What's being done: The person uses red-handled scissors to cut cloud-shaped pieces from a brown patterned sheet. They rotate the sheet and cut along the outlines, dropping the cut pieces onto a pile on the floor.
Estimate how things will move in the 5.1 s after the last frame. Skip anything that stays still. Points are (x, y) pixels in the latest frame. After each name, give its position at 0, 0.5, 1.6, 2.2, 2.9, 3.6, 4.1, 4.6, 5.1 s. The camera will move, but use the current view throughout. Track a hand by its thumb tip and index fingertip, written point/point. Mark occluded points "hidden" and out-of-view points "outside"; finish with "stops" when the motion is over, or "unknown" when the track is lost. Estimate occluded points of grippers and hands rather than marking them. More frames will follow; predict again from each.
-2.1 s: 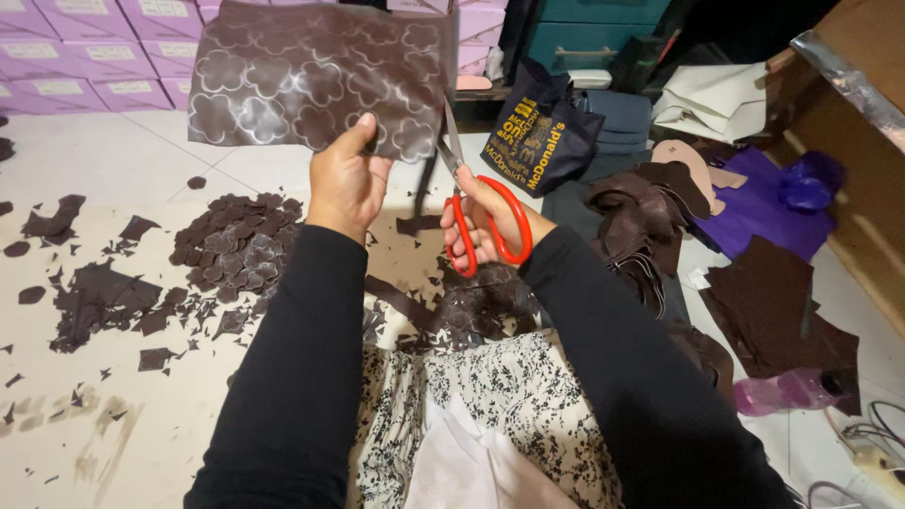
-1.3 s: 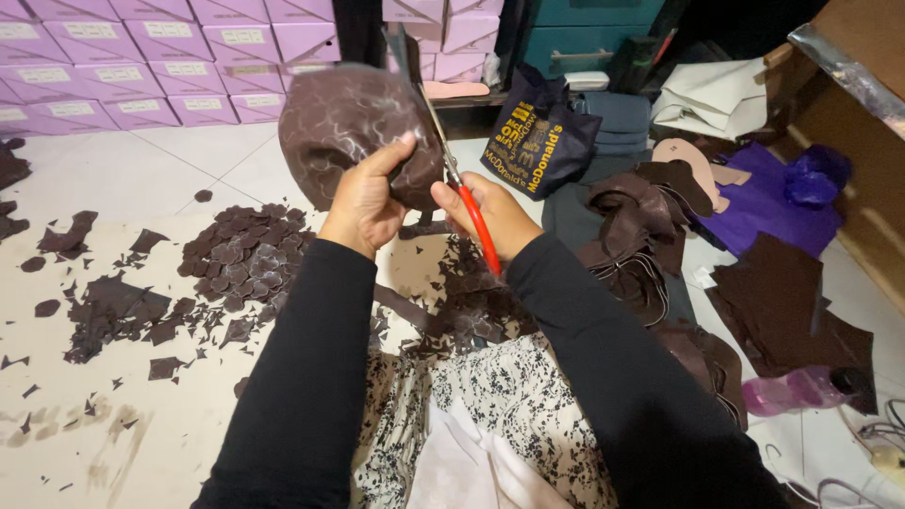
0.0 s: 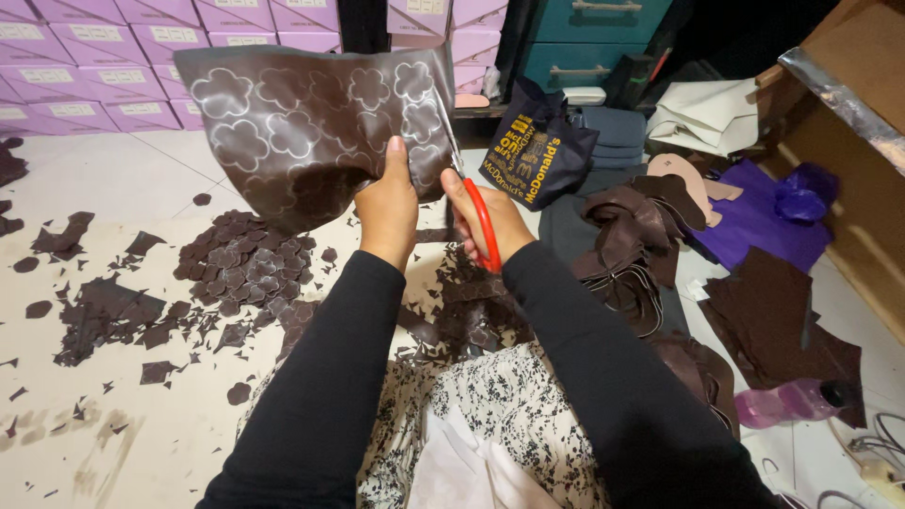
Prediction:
red-handled scissors: (464, 181) (453, 184) (448, 180) (454, 177) (475, 170) (490, 162) (500, 159) (563, 164) (578, 154)
brown flower-patterned sheet: (318, 127) (301, 122) (287, 128) (296, 123) (341, 118) (363, 119) (381, 125) (400, 127) (430, 146)
left hand: (396, 138)/(417, 177) (383, 138)/(410, 183) (375, 135)/(403, 179) (392, 139)/(408, 169) (417, 137)/(422, 178) (433, 146)/(424, 161) (446, 160)/(437, 205) (444, 184)/(433, 154) (396, 166)/(402, 151)
right hand: (451, 174)/(463, 222) (447, 180)/(445, 224) (440, 173)/(448, 223) (444, 163)/(453, 219) (467, 147)/(470, 205) (488, 144)/(483, 199) (498, 136)/(501, 191) (548, 133)/(519, 155) (523, 192)/(536, 174)

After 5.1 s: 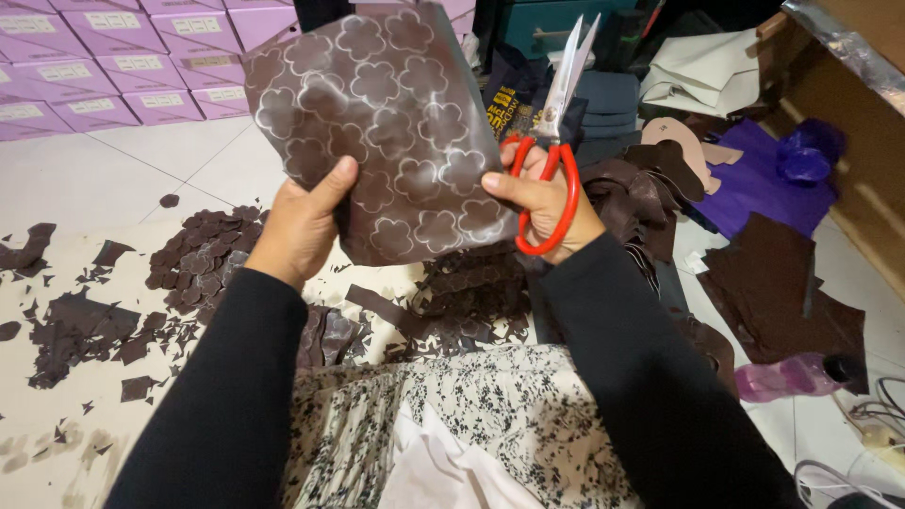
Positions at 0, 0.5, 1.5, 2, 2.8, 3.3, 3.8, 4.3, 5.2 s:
red-handled scissors: (547, 139) (535, 132) (531, 172) (559, 167) (564, 163) (551, 173) (537, 179) (536, 177) (587, 163)
brown flower-patterned sheet: (385, 139) (402, 141) (419, 185) (442, 173) (443, 185) (435, 213) (386, 185) (394, 180) (465, 221)
left hand: (347, 164)/(357, 145) (369, 197)/(375, 186) (324, 168)/(366, 186) (326, 166)/(371, 167) (404, 223)/(415, 221) (391, 202)/(398, 208) (338, 168)/(362, 170) (297, 145)/(348, 146) (398, 220)/(405, 229)
right hand: (490, 183)/(504, 162) (485, 174)/(499, 157) (492, 199)/(515, 201) (516, 198)/(531, 197) (518, 190)/(529, 189) (514, 209)/(520, 205) (507, 189)/(500, 198) (496, 209)/(494, 185) (538, 180)/(563, 187)

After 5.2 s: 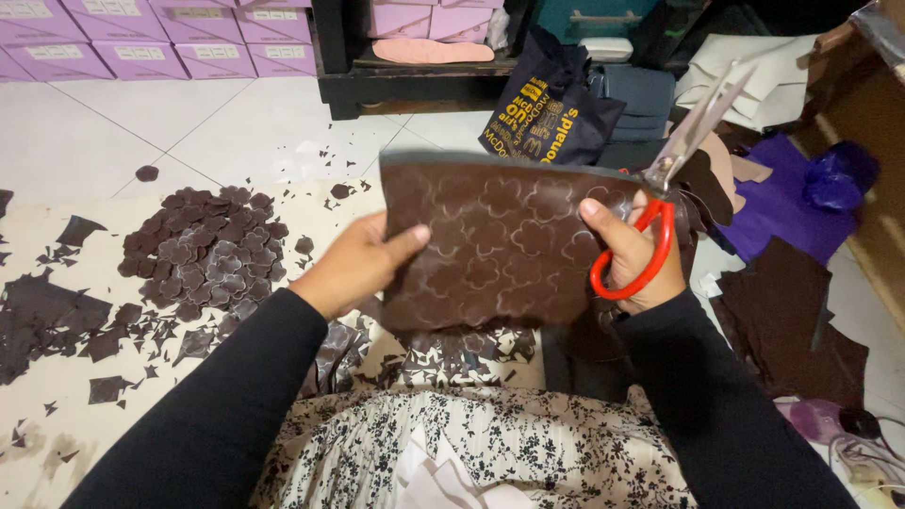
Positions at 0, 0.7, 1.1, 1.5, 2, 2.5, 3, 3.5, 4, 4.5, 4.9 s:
red-handled scissors: (653, 191) (698, 182) (709, 176) (591, 210) (507, 254) (503, 249) (504, 246) stops
brown flower-patterned sheet: (502, 243) (485, 198) (491, 214) (364, 140) (311, 138) (306, 142) (302, 138) (329, 143) (331, 150) (330, 151) (323, 154)
left hand: (427, 238)/(431, 245) (467, 282)/(467, 216) (478, 279)/(474, 270) (390, 179)/(429, 184) (396, 188)/(437, 198) (408, 188)/(463, 179) (404, 186)/(460, 174) (423, 201)/(473, 196) (423, 202)/(472, 198) (417, 202)/(457, 211) (411, 200)/(458, 204)
right hand: (592, 203)/(618, 214) (629, 176)/(630, 158) (623, 186)/(634, 164) (547, 233)/(548, 235) (488, 287)/(479, 290) (502, 258)/(487, 296) (497, 253)/(494, 297) (507, 245)/(498, 289) (511, 245)/(505, 297) stops

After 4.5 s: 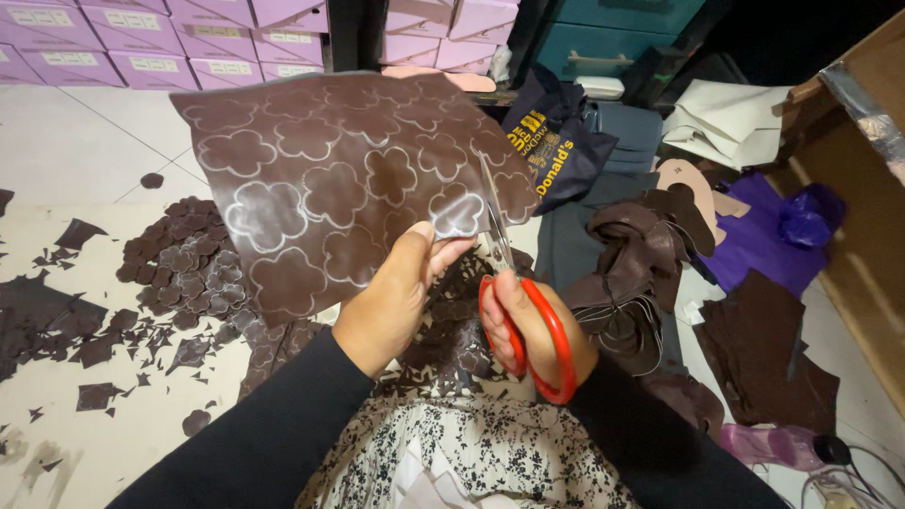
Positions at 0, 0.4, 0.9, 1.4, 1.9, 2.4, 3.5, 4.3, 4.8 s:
red-handled scissors: (509, 271) (507, 271) (507, 265) (511, 271) (545, 255) (543, 251) (517, 268) (488, 292) (495, 283)
brown flower-patterned sheet: (348, 181) (341, 183) (346, 183) (349, 176) (479, 187) (457, 197) (418, 165) (392, 164) (408, 185)
left hand: (425, 231)/(461, 240) (420, 229)/(462, 234) (423, 234)/(465, 241) (423, 236)/(472, 251) (270, 152)/(381, 149) (418, 277)/(435, 259) (399, 213)/(401, 207) (416, 209)/(422, 205) (447, 222)/(446, 213)
right hand: (510, 273)/(500, 326) (513, 276)/(498, 326) (508, 269)/(500, 321) (500, 274)/(509, 327) (534, 264)/(543, 305) (536, 256)/(550, 304) (508, 276)/(527, 327) (479, 308)/(502, 335) (487, 297)/(490, 332)

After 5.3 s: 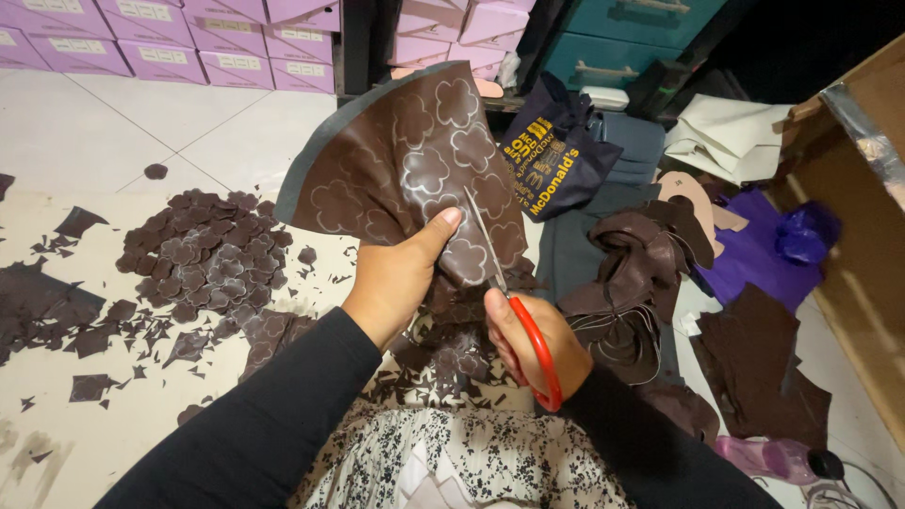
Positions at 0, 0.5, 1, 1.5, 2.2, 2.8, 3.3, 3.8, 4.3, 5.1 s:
red-handled scissors: (502, 286) (507, 285) (508, 286) (508, 278) (502, 279) (501, 278) (497, 276) (502, 278) (506, 272) (508, 262)
brown flower-patterned sheet: (410, 173) (410, 169) (427, 182) (431, 189) (425, 191) (419, 187) (411, 184) (417, 186) (424, 191) (433, 207)
left hand: (453, 217)/(449, 208) (458, 214)/(455, 204) (469, 229)/(465, 220) (465, 225)/(469, 215) (461, 224)/(463, 213) (458, 223)/(452, 203) (447, 215)/(444, 197) (458, 223)/(456, 209) (462, 229)/(458, 213) (477, 244)/(477, 233)
right hand: (496, 295)/(504, 339) (501, 291)/(506, 337) (501, 289)/(500, 333) (503, 284)/(502, 327) (497, 290)/(496, 328) (493, 289)/(494, 329) (493, 280)/(491, 331) (493, 290)/(499, 329) (496, 281)/(506, 324) (503, 262)/(505, 312)

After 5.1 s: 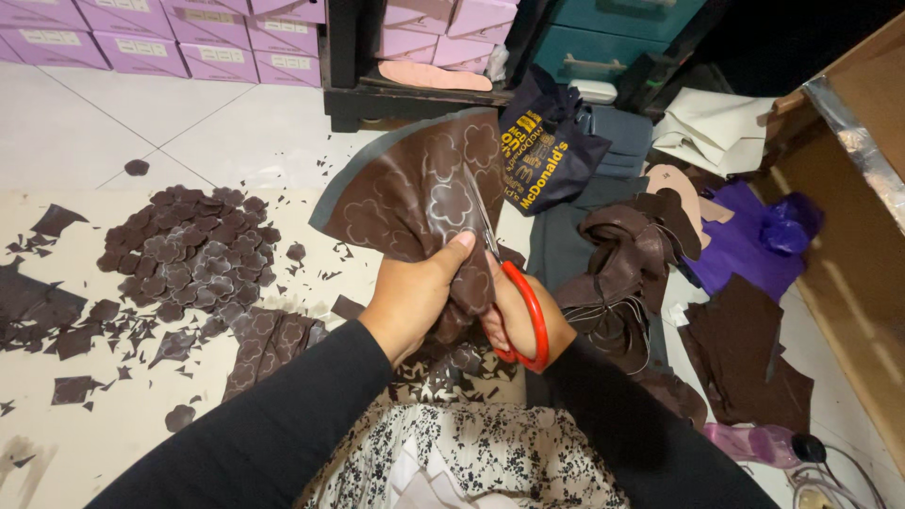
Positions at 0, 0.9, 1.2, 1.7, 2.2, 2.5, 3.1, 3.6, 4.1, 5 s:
red-handled scissors: (498, 256) (504, 251) (509, 247) (514, 245) (519, 231) (549, 229) (518, 273) (496, 279) (494, 276) (497, 293)
brown flower-patterned sheet: (421, 201) (431, 213) (436, 226) (443, 232) (435, 235) (434, 221) (367, 157) (373, 144) (375, 157) (379, 166)
left hand: (466, 238)/(466, 226) (472, 249)/(474, 239) (477, 259)/(479, 248) (484, 268)/(482, 255) (478, 267)/(472, 262) (475, 269)/(474, 240) (395, 203)/(384, 180) (400, 203)/(388, 181) (430, 221)/(431, 194) (422, 245)/(427, 235)
right hand: (492, 255)/(495, 306) (495, 249)/(498, 301) (501, 245)/(508, 293) (503, 241)/(509, 287) (507, 226)/(507, 270) (499, 257)/(504, 243) (494, 290)/(509, 301) (485, 299)/(504, 322) (488, 295)/(502, 323) (493, 307)/(498, 335)

